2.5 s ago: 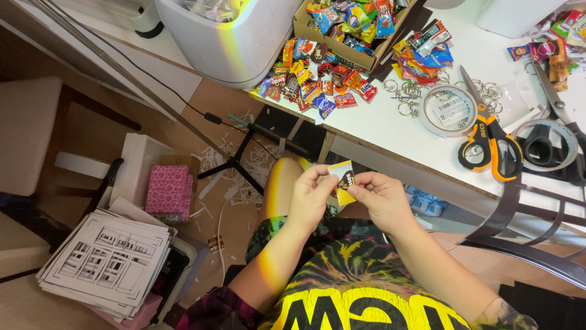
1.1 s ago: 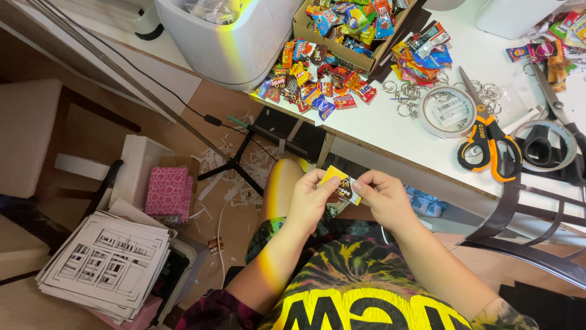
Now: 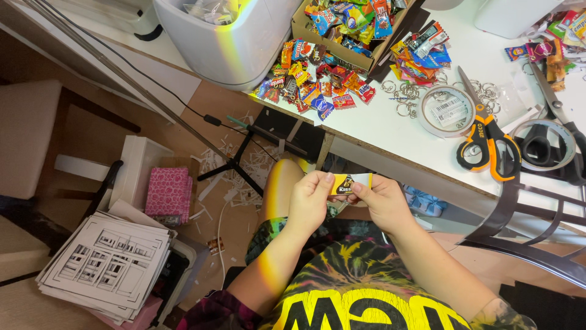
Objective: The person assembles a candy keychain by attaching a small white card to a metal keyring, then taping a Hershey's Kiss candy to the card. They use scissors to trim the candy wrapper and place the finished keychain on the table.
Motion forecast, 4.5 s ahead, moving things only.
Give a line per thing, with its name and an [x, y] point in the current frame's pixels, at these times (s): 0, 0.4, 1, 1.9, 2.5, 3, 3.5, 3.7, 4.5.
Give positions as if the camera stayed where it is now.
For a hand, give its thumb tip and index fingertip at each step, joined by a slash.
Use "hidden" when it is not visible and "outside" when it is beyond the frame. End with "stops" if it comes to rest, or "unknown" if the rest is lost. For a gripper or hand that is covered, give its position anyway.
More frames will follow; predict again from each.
yellow and silver Kisses wrapper: [348, 184] [347, 186] [364, 188] [342, 189] [356, 177] [354, 171] [356, 173] [357, 174] [347, 172]
left hand: [332, 175]/[338, 183] [341, 181]/[340, 181] [359, 200]/[355, 197] [330, 169]/[334, 187] [353, 187]/[350, 193] [354, 179]/[355, 189] [350, 183]/[355, 202] [353, 185]/[356, 204] [346, 168]/[350, 177]
right hand: [351, 182]/[352, 190] [349, 188]/[351, 192] [370, 169]/[367, 177] [346, 190]/[346, 194] [379, 160]/[372, 166] [349, 178]/[354, 181] [370, 164]/[370, 170] [378, 163]/[373, 173] [467, 142]/[467, 142]

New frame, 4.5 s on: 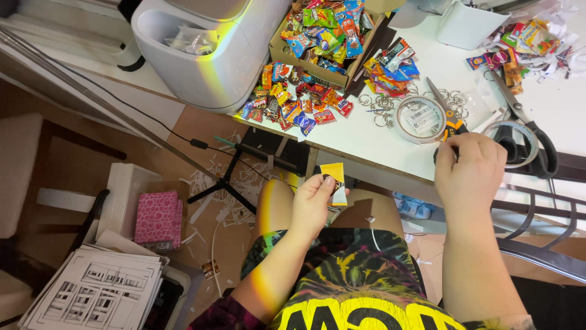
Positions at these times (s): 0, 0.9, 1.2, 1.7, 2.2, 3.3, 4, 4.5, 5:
yellow and silver Kisses wrapper: [334, 183] [321, 172] [321, 163] [324, 165] [326, 167] [326, 170] [327, 169] stops
orange and black scissors: [452, 126] [451, 128] [375, 187] [345, 218] [345, 218] [347, 220] [348, 220] stops
left hand: [333, 180]/[337, 189] [329, 181]/[319, 166] [328, 176]/[317, 162] [329, 180]/[311, 158] [330, 181]/[313, 158] [330, 184]/[313, 157] [332, 184]/[315, 158] [333, 184]/[316, 160] [335, 186]/[319, 163]
right hand: [443, 147]/[442, 146] [439, 158]/[472, 119] [363, 217]/[368, 183] [339, 255]/[330, 210] [339, 251]/[330, 212] [343, 256]/[331, 218] [343, 254]/[334, 223] [342, 251]/[339, 224] [341, 249]/[342, 224]

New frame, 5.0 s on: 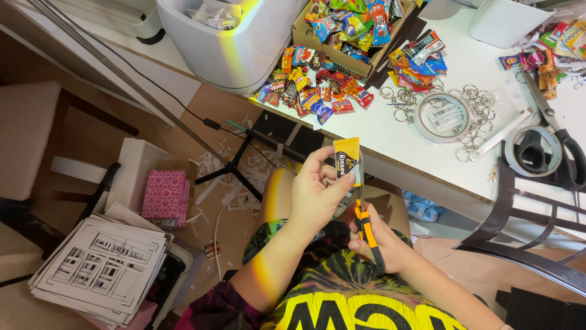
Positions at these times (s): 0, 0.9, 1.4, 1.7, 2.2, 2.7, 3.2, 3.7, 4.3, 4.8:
yellow and silver Kisses wrapper: [347, 161] [352, 174] [355, 175] [355, 175] [357, 175] [357, 175] [355, 175] [355, 177] [354, 185] [347, 180]
orange and black scissors: [363, 215] [366, 213] [366, 214] [365, 214] [366, 212] [367, 210] [365, 210] [364, 211] [401, 171] [400, 173]
left hand: [351, 177]/[336, 151] [348, 173]/[340, 185] [352, 177]/[346, 187] [352, 176]/[346, 187] [352, 175]/[347, 187] [353, 174]/[348, 185] [352, 176]/[348, 185] [352, 179]/[352, 176] [353, 182]/[352, 176] [345, 177]/[343, 176]
right hand: [349, 241]/[352, 216] [360, 248]/[348, 209] [356, 245]/[353, 214] [354, 243]/[353, 213] [354, 240]/[354, 209] [352, 235]/[353, 206] [350, 232]/[352, 209] [346, 231]/[350, 203] [366, 195]/[385, 166] [363, 196]/[387, 168]

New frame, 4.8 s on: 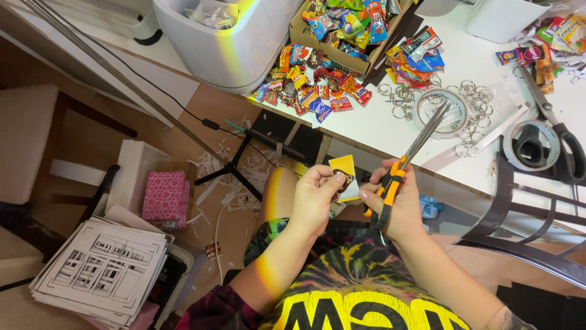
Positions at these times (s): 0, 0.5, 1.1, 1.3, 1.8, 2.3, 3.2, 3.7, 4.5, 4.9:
yellow and silver Kisses wrapper: [345, 178] [348, 181] [373, 201] [369, 196] [340, 156] [344, 161] [345, 162] stops
orange and black scissors: [398, 171] [417, 161] [421, 154] [418, 155] [357, 212] stops
left hand: [343, 176]/[341, 174] [348, 188]/[337, 164] [361, 205]/[359, 196] [359, 206]/[358, 186] [336, 170]/[322, 142] [341, 176]/[328, 146] stops
right hand: [361, 194]/[385, 166] [373, 185]/[402, 156] [379, 180]/[406, 149] [381, 178]/[402, 152] [357, 251]/[347, 199] [351, 253]/[345, 197] [349, 252]/[342, 200] [347, 245]/[348, 211] [342, 242]/[347, 214] [347, 248]/[344, 203]

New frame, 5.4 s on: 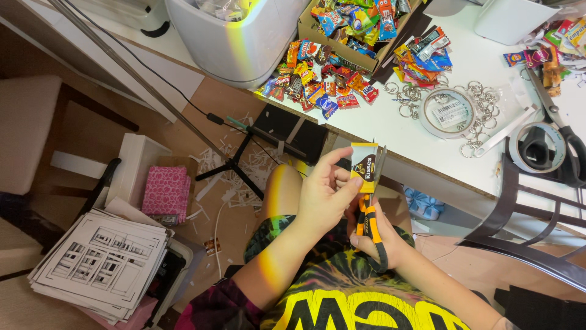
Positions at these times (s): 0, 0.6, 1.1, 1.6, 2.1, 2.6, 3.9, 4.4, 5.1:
yellow and silver Kisses wrapper: [364, 167] [364, 167] [364, 167] [364, 167] [365, 167] [365, 168] [359, 189] [350, 181] [350, 180]
orange and black scissors: [368, 207] [367, 207] [367, 206] [367, 206] [367, 206] [367, 206] [418, 161] [406, 168] [404, 170]
left hand: [358, 179]/[350, 151] [358, 179]/[350, 150] [358, 178]/[350, 149] [359, 178]/[349, 149] [359, 179]/[351, 151] [359, 180]/[351, 152] [348, 194]/[354, 174] [337, 168]/[336, 156] [311, 158]/[322, 147]
right hand: [351, 238]/[355, 190] [349, 232]/[355, 190] [351, 227]/[357, 190] [350, 221]/[352, 198] [346, 216]/[350, 199] [348, 220]/[352, 202] [375, 175]/[405, 153] [366, 189]/[392, 162] [365, 192]/[389, 164]

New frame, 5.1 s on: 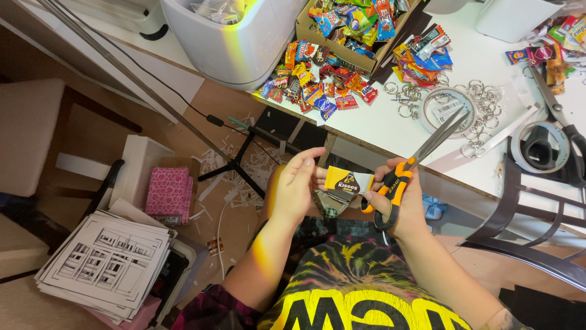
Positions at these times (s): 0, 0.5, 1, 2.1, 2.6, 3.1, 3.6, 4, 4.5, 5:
yellow and silver Kisses wrapper: [349, 182] [360, 212] [329, 162] [334, 165] [336, 167] [340, 170] [319, 170] [326, 183] [326, 185] [346, 202]
orange and black scissors: [404, 171] [402, 163] [372, 190] [356, 205] [356, 204] [359, 203] [356, 208] [351, 217] [352, 217] [394, 174]
left hand: [310, 160]/[321, 149] [359, 215]/[361, 174] [329, 167]/[314, 145] [337, 173]/[317, 152] [338, 174]/[319, 153] [340, 176]/[323, 154] [320, 172]/[325, 158] [325, 182]/[329, 179] [330, 189]/[334, 188] [348, 204]/[346, 199]
right hand: [365, 194]/[388, 165] [368, 188]/[387, 159] [355, 217]/[360, 179] [341, 239]/[342, 193] [337, 232]/[342, 201] [338, 228]/[344, 200] [345, 242]/[341, 198] [351, 254]/[333, 215] [343, 251]/[336, 216] [359, 202]/[376, 168]

